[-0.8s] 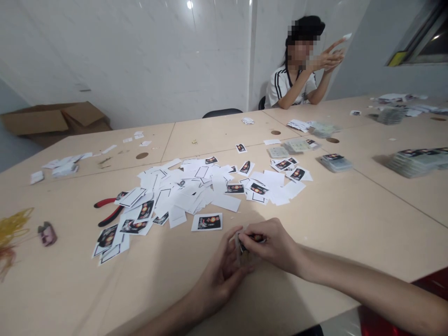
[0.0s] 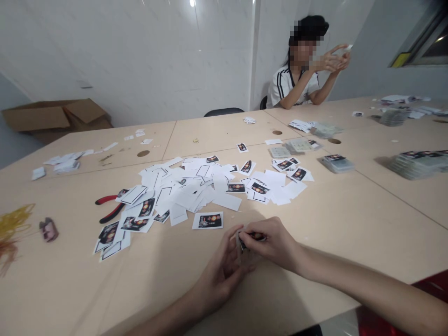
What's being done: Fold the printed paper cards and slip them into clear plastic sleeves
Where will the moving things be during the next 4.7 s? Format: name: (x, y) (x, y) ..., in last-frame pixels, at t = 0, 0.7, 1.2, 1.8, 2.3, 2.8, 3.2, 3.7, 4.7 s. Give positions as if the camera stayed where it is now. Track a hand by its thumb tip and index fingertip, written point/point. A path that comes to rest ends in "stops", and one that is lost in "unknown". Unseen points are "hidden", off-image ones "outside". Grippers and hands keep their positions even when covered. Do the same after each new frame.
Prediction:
folded printed paper card: (253, 237) (253, 236) (252, 236) (251, 237) (250, 240) (244, 249) (242, 251) (244, 253) (240, 247)
clear plastic sleeve: (246, 253) (246, 252) (246, 253) (247, 254) (246, 256) (240, 261) (238, 262) (239, 263) (237, 259)
left hand: (252, 268)/(246, 227) (252, 267)/(246, 226) (252, 266)/(245, 226) (252, 267)/(245, 227) (244, 255)/(241, 227) (230, 242)/(236, 241) (229, 241)/(234, 238) (228, 241)/(233, 238) (224, 238)/(229, 233)
right hand: (246, 237)/(247, 249) (245, 235)/(247, 247) (245, 238)/(244, 247) (247, 243)/(246, 247) (245, 247)/(244, 249) (238, 251)/(240, 263) (238, 254)/(235, 266) (239, 259)/(237, 266) (240, 247)/(244, 250)

